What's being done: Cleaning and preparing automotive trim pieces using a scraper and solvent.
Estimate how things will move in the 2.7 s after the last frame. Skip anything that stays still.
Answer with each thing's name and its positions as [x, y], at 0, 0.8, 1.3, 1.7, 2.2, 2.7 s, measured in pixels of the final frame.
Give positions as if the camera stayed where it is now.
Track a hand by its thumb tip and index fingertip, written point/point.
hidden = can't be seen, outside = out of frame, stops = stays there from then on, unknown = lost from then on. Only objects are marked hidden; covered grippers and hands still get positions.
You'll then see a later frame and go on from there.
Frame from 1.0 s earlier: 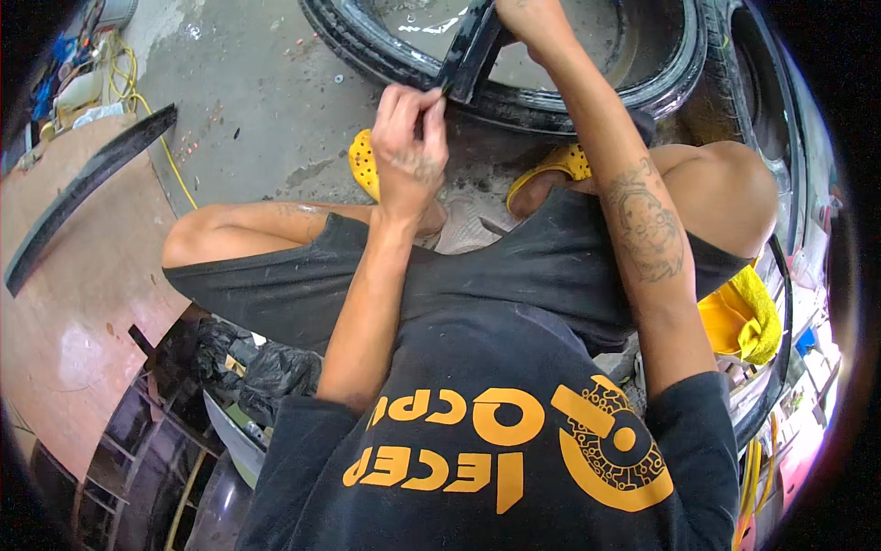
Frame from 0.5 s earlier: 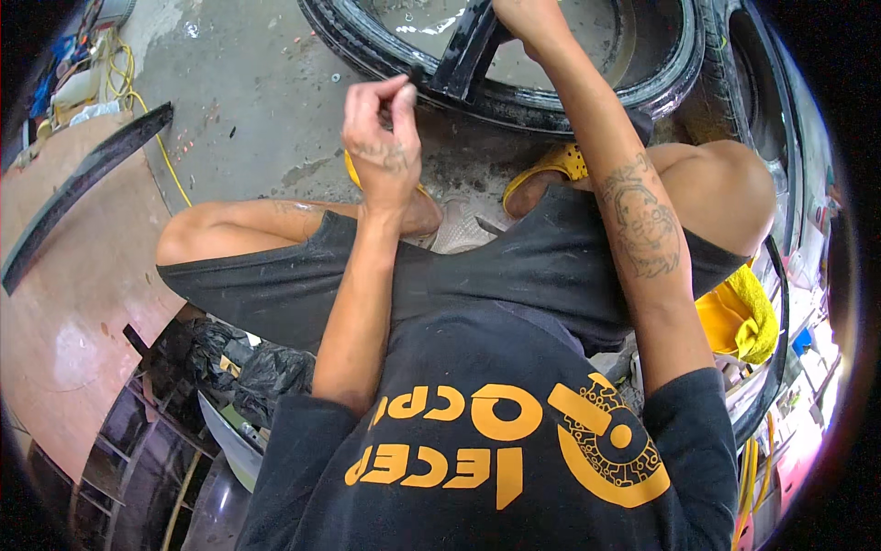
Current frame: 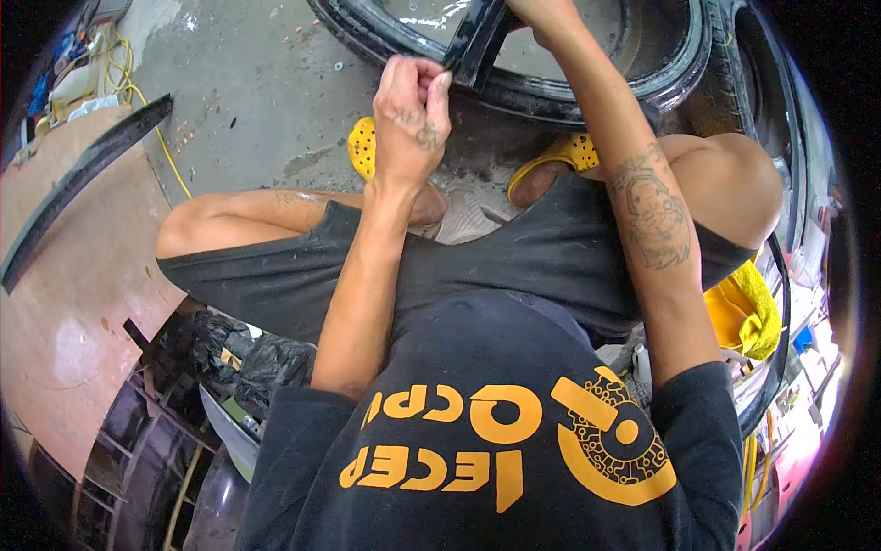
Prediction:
small dark scraper: [449, 70] [457, 62] [456, 67] [412, 101] [446, 74] [428, 70]
left hand: [448, 72]/[436, 74] [450, 66]/[444, 61] [442, 76]/[437, 75] [425, 105]/[419, 103] [439, 83]/[435, 81] [427, 74]/[422, 75]

